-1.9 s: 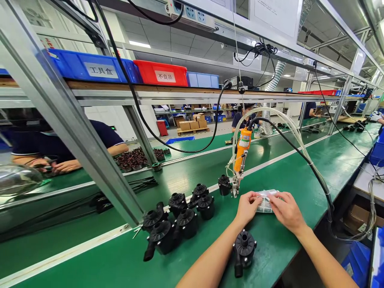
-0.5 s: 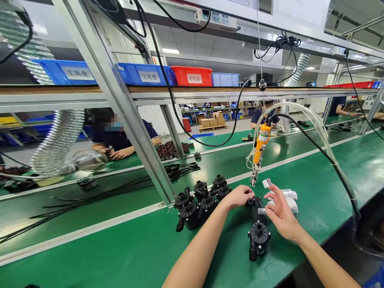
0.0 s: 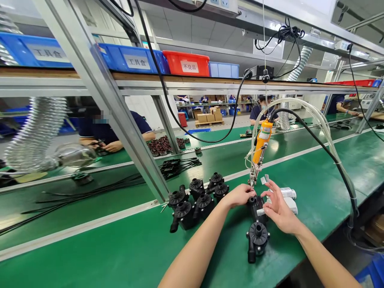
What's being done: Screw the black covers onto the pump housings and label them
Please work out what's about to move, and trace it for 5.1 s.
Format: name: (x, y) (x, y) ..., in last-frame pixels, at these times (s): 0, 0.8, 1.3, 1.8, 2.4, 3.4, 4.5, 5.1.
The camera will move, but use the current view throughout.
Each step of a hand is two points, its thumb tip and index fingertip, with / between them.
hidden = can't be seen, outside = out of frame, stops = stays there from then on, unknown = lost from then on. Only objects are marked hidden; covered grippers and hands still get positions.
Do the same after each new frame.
black pump housing: (257, 206) (261, 208) (238, 240) stops
black pump housing: (221, 192) (221, 192) (223, 196) (238, 214) (240, 206) (244, 209) (255, 226) (255, 226)
black pump housing: (216, 182) (216, 182) (216, 182) (216, 182) (216, 182) (216, 182) (235, 191) (247, 202)
left hand: (256, 196)/(255, 200) (259, 196)/(260, 199) (223, 192)/(227, 189) (232, 214)/(232, 198) (245, 190)/(245, 187) (244, 193)/(242, 188) (236, 183)/(236, 184) (244, 186)/(245, 191)
right hand: (265, 207)/(269, 182) (259, 216)/(266, 184) (255, 246)/(250, 204) (253, 206)/(257, 188) (261, 200)/(264, 188) (251, 209)/(256, 192) (267, 229)/(261, 200) (250, 200)/(254, 207)

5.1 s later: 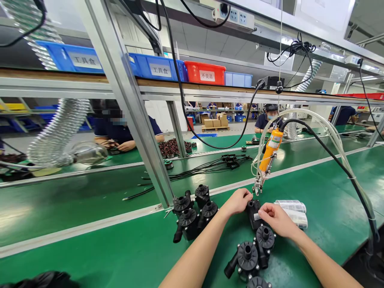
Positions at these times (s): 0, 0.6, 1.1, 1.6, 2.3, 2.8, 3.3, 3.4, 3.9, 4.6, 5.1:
curled white label sheet: (293, 214) (293, 214) (293, 214) (305, 217) (307, 210) (308, 214) (310, 213) (309, 214) (313, 214) (310, 215) (305, 238)
left hand: (252, 196)/(252, 201) (252, 196)/(253, 201) (259, 204)/(260, 203) (295, 224)/(295, 217) (301, 201)/(302, 204) (306, 205)/(301, 209) (305, 198)/(298, 205) (307, 202)/(301, 207) (306, 210)/(309, 200) (310, 206)/(303, 211) (237, 195)/(240, 190)
right hand: (258, 211)/(261, 219) (258, 216)/(262, 218) (269, 220)/(269, 200) (317, 227)/(315, 215) (312, 204)/(309, 209) (315, 210)/(317, 199) (318, 207)/(332, 195) (317, 205)/(340, 190) (319, 210)/(340, 194) (318, 210)/(338, 194) (312, 222)/(336, 196)

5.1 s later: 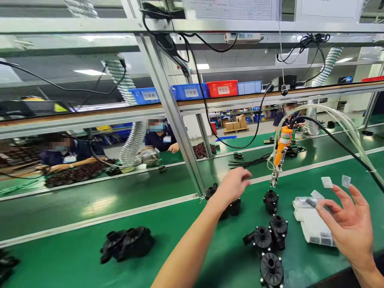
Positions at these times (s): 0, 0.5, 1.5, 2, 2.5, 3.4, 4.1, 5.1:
black pump housing: (234, 206) (234, 201) (236, 205) (235, 203) (220, 201) stops
black pump housing: (226, 184) (226, 184) (226, 184) (226, 184) (226, 190) (241, 201) (240, 201) (234, 211)
left hand: (253, 185)/(255, 181) (238, 190)/(238, 190) (246, 186)/(242, 192) (250, 192)/(251, 192) (232, 182)/(232, 179) (241, 179)/(241, 187) (242, 181)/(245, 186) (219, 204)/(219, 202)
right hand: (319, 208)/(346, 186) (264, 200)/(275, 178) (255, 205)/(266, 178) (248, 212)/(263, 177) (272, 201)/(285, 179) (248, 196)/(257, 169) (249, 201)/(258, 173) (257, 199)/(266, 181)

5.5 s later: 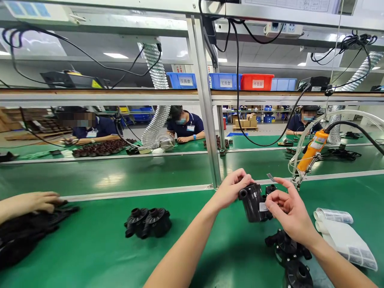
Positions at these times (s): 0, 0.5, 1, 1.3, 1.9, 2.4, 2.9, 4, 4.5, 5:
black pump housing: (298, 276) (298, 276) (298, 276) (298, 276) (298, 276) (298, 276) (298, 276) (298, 276) (298, 276) (256, 197)
black pump housing: (284, 246) (284, 246) (284, 246) (284, 246) (284, 246) (284, 246) (284, 246) (284, 246) (284, 246) (258, 190)
black pump housing: hidden hidden hidden hidden hidden hidden hidden hidden (297, 234) (267, 188)
black pump housing: (294, 202) (294, 202) (294, 202) (294, 202) (294, 202) (294, 202) (294, 202) (294, 202) (294, 202) (276, 178)
black pump housing: (271, 192) (271, 192) (271, 192) (271, 192) (271, 192) (271, 192) (271, 192) (271, 192) (271, 192) (265, 173)
black pump housing: (268, 207) (268, 207) (268, 207) (268, 207) (268, 207) (268, 207) (268, 207) (268, 207) (268, 207) (255, 181)
black pump housing: (254, 202) (255, 209) (259, 215) (250, 212) (258, 236) (258, 236) (258, 236) (258, 236) (255, 231) (246, 193)
black pump housing: (230, 186) (230, 186) (230, 186) (230, 186) (233, 190) (251, 198) (255, 204) (267, 206) (254, 209) (245, 182)
left hand: (254, 177)/(248, 184) (258, 180)/(253, 190) (263, 188)/(257, 194) (260, 204)/(257, 202) (235, 182)/(232, 183) (246, 178)/(250, 180) (252, 181)/(257, 184) (260, 188)/(265, 191) (262, 264)/(248, 203) (256, 207)/(241, 179)
right hand: (269, 202)/(273, 182) (262, 210)/(267, 185) (260, 216)/(272, 176) (268, 213)/(272, 182) (279, 205)/(279, 197) (266, 202)/(267, 211) (259, 202)/(264, 212) (262, 215)/(271, 186) (286, 270)/(304, 222) (260, 199)/(276, 176)

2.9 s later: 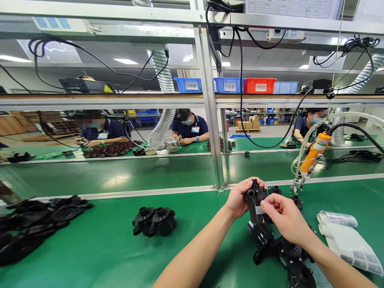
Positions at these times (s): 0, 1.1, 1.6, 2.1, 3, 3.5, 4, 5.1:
orange electric screwdriver: (316, 152) (316, 152) (316, 152) (316, 152) (316, 152) (316, 152) (312, 155) (309, 141)
black pump housing: (301, 277) (301, 277) (301, 277) (259, 198) (262, 167) hidden hidden hidden
black pump housing: (290, 254) (290, 254) (290, 254) (262, 191) hidden hidden hidden hidden
black pump housing: hidden hidden (301, 236) (269, 189) hidden hidden hidden hidden
black pump housing: hidden hidden (291, 206) (275, 180) hidden hidden hidden hidden
black pump housing: (275, 192) (275, 192) (275, 192) (264, 174) hidden hidden hidden hidden
black pump housing: (270, 208) (270, 208) (270, 208) (257, 182) hidden hidden hidden hidden
black pump housing: (260, 237) (260, 237) (258, 232) (249, 194) hidden hidden hidden hidden
black pump housing: (257, 204) (271, 206) (258, 210) (248, 183) hidden hidden hidden hidden
black pump housing: (163, 222) (163, 222) (163, 222) (163, 222) (162, 226) (161, 229) (262, 217) (270, 204)
left hand: (255, 182)/(260, 185) (263, 188)/(268, 192) (265, 265)/(250, 204) (258, 208)/(244, 180) (254, 182)/(251, 172) (170, 216)/(171, 214) (265, 215)/(261, 205) (275, 204)/(271, 201)
right hand: (261, 202)/(266, 213) (264, 215)/(273, 187) (288, 272)/(307, 225) (262, 200)/(278, 178) (254, 169)/(260, 161) unknown

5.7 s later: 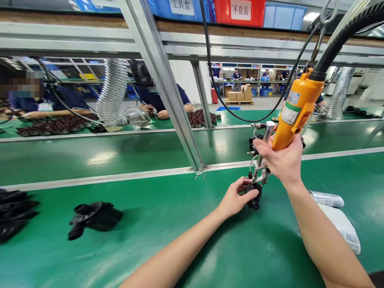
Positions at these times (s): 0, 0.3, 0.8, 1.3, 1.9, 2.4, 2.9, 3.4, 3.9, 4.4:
orange electric screwdriver: (294, 114) (294, 115) (351, 111) (330, 113) (299, 121) (366, 113) (330, 117) (294, 122) (327, 118) (337, 117)
black pump housing: (253, 195) (252, 195) (255, 199) (255, 197) (255, 200) (252, 203) (253, 201) (255, 204) (256, 204) (257, 207)
left hand: (259, 192)/(255, 185) (259, 192)/(255, 186) (259, 204)/(256, 187) (261, 205)/(259, 191) (262, 205)/(258, 192) (255, 202)/(248, 186) (256, 202)/(255, 181) (257, 203)/(256, 182) (253, 198)/(242, 189) (260, 204)/(255, 191)
right hand: (254, 142)/(274, 134) (256, 141)/(275, 134) (293, 133)/(313, 118) (278, 138)/(294, 124) (258, 147)/(278, 141) (300, 134)/(323, 123) (279, 143)/(297, 128) (253, 150)/(274, 140) (278, 140)/(298, 127) (284, 139)/(300, 130)

